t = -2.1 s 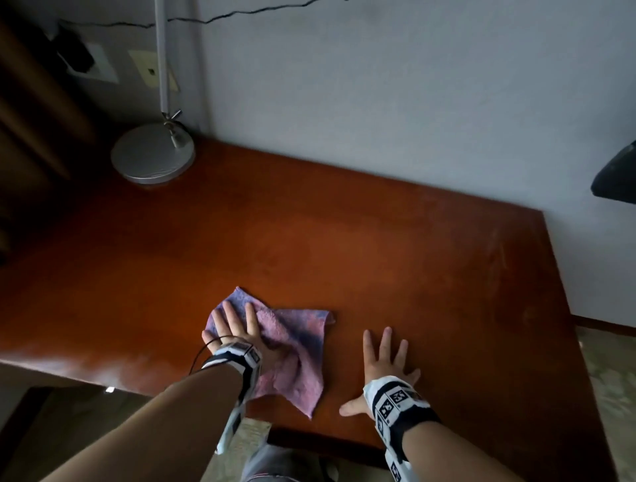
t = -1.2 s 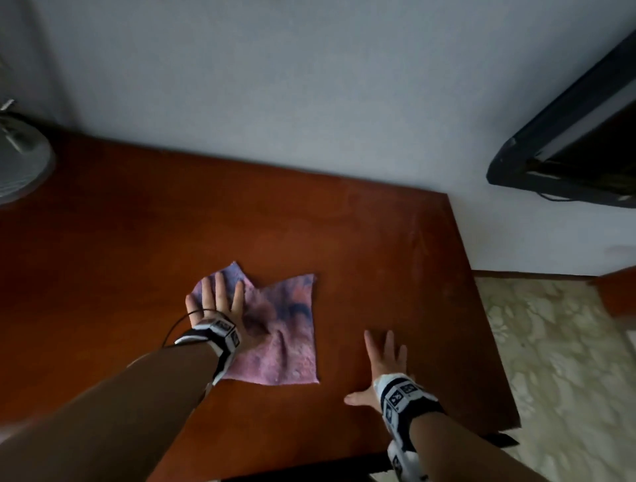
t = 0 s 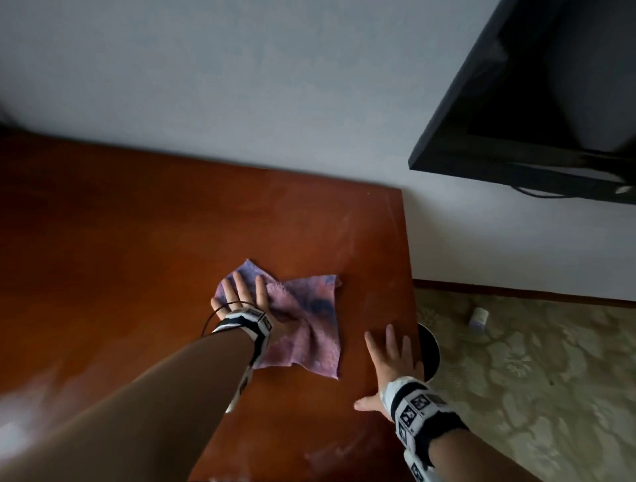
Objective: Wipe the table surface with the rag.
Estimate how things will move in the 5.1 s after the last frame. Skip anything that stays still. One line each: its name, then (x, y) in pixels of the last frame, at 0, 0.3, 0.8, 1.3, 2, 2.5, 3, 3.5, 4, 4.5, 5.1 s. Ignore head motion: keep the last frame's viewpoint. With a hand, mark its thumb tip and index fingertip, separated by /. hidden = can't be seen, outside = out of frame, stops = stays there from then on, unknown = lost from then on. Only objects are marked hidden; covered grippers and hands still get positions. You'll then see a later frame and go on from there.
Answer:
pink and purple rag: (288, 318) (298, 306) (248, 329) (237, 379) (310, 408) (380, 434) (395, 422) (375, 394) (348, 333) (375, 313) (347, 247)
left hand: (298, 313)/(254, 274) (313, 305)/(271, 269) (255, 324)/(213, 294) (243, 377)/(195, 340) (323, 404)/(272, 367) (393, 438)/(330, 404) (421, 421)/(357, 396) (374, 423)/(322, 382) (309, 467)/(281, 404) (330, 431)/(303, 346) (328, 433)/(302, 343)
right hand: (355, 407)/(368, 332) (355, 409)/(365, 334) (356, 410)/(367, 333) (356, 409)/(369, 333) (378, 442)/(374, 356) (400, 360)/(373, 304) (413, 370)/(385, 342) (408, 468)/(372, 403) (320, 387)/(317, 308) (351, 355)/(363, 283) (320, 281)/(330, 219)

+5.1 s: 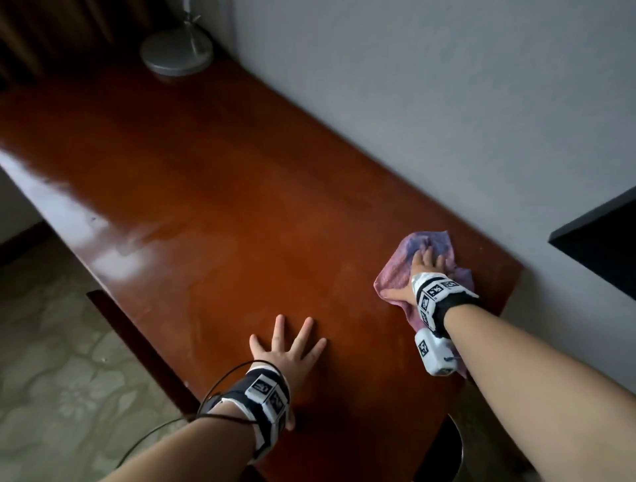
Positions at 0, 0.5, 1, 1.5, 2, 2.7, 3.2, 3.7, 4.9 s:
pink and purple rag: (422, 283) (389, 258) (412, 249) (477, 261) (483, 267) (419, 229) (385, 202) (349, 219) (396, 368)
left hand: (291, 431)/(322, 337) (289, 430)/(323, 336) (290, 429)/(322, 336) (292, 433)/(323, 336) (293, 434)/(323, 336) (290, 433)/(323, 337) (293, 403)/(324, 337) (296, 392)/(323, 338) (290, 433)/(324, 337)
right hand: (375, 297)/(423, 247) (351, 287)/(379, 231) (373, 250)/(394, 233) (434, 254)/(470, 255) (449, 259)/(484, 254) (379, 242)/(408, 214) (346, 217)/(378, 185) (308, 235)/(338, 199) (340, 397)/(363, 345)

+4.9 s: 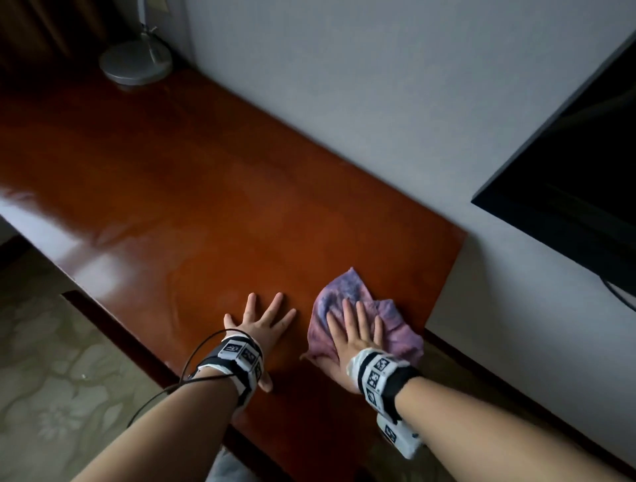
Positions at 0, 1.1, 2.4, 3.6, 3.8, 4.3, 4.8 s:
pink and purple rag: (360, 328) (265, 374) (179, 306) (233, 210) (200, 226) (160, 248) (140, 254)
left hand: (268, 394)/(293, 309) (189, 393)/(223, 343) (77, 319)/(94, 276) (74, 248)/(102, 234) (77, 243)/(107, 226) (82, 251)/(103, 240) (65, 229)/(80, 226)
right hand: (312, 358)/(331, 314) (201, 376)/(245, 349) (117, 315)/(164, 296) (181, 203)/(224, 197) (154, 230)/(189, 201) (84, 262)/(142, 242) (58, 281)/(116, 242)

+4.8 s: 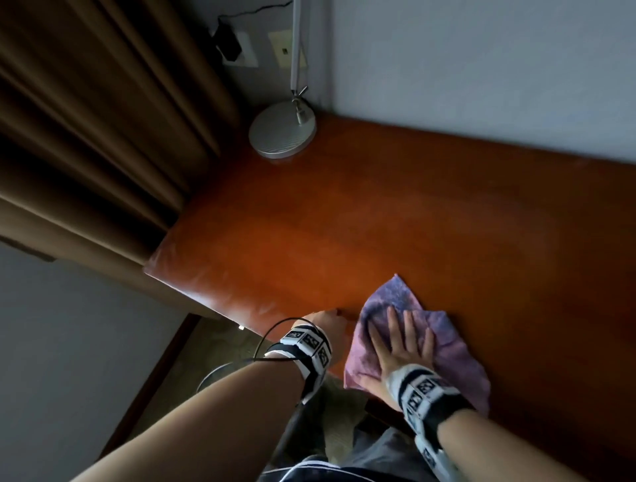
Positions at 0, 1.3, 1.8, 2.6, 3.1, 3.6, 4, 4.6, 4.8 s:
pink and purple rag: (412, 346) (264, 280) (171, 251) (175, 260) (230, 233) (260, 281) (211, 279) (189, 256) (200, 224)
left hand: (343, 343)/(340, 330) (189, 304)/(202, 281) (142, 301)/(147, 296) (158, 273)/(154, 247) (247, 243)/(247, 214) (280, 302)/(286, 262) (232, 290)/(213, 259) (212, 269)/(195, 233) (215, 239)/(203, 202)
right hand: (356, 400)/(369, 334) (217, 302)/(254, 274) (144, 268)/(154, 249) (146, 281)/(164, 263) (313, 313)/(340, 284) (319, 331)/(354, 276) (319, 330)/(353, 271) (289, 286)/(345, 257) (289, 283)/(349, 256)

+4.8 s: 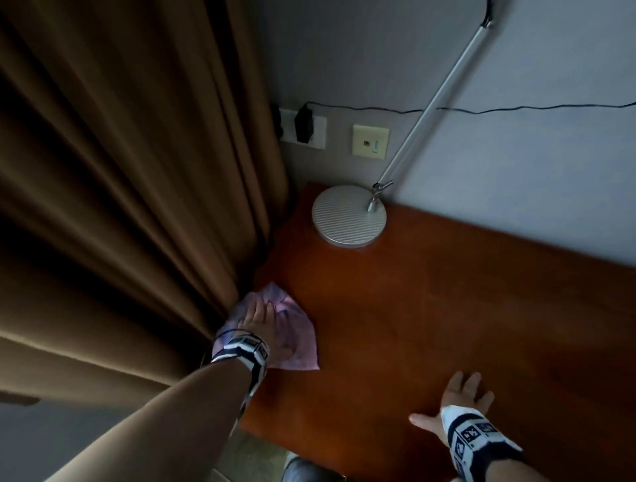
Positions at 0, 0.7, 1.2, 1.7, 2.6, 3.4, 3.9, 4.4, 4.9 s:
pink and purple rag: (268, 330) (330, 290) (369, 324) (411, 342) (540, 376) (619, 347) (520, 293) outside (616, 304)
left hand: (292, 351)/(266, 300) (349, 321)/(347, 274) (393, 357)/(392, 305) (441, 366)/(426, 315) (578, 411)/(557, 353) outside/(634, 333) (559, 322)/(519, 291) outside outside/(617, 291)
right hand: (408, 412)/(467, 372) (406, 437)/(441, 397) (448, 429)/(473, 399) (582, 477)/(615, 429) outside outside outside outside outside

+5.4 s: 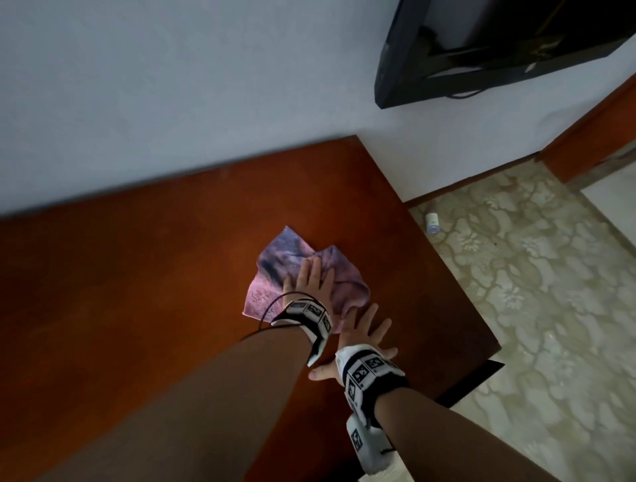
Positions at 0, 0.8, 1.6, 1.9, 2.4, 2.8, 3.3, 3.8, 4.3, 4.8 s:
pink and purple rag: (305, 283) (162, 452) outside outside outside outside outside outside outside (32, 352)
left hand: (343, 316)/(329, 266) (196, 479)/(184, 411) outside outside outside/(153, 469) outside outside outside (49, 383)/(7, 328) (89, 353)/(39, 311)
right hand: (311, 380)/(355, 307) (304, 376)/(343, 303) outside/(134, 479) outside/(211, 445) (228, 471)/(227, 386) outside/(78, 471) outside/(57, 448) outside/(63, 465) outside/(104, 417) (217, 474)/(220, 381)

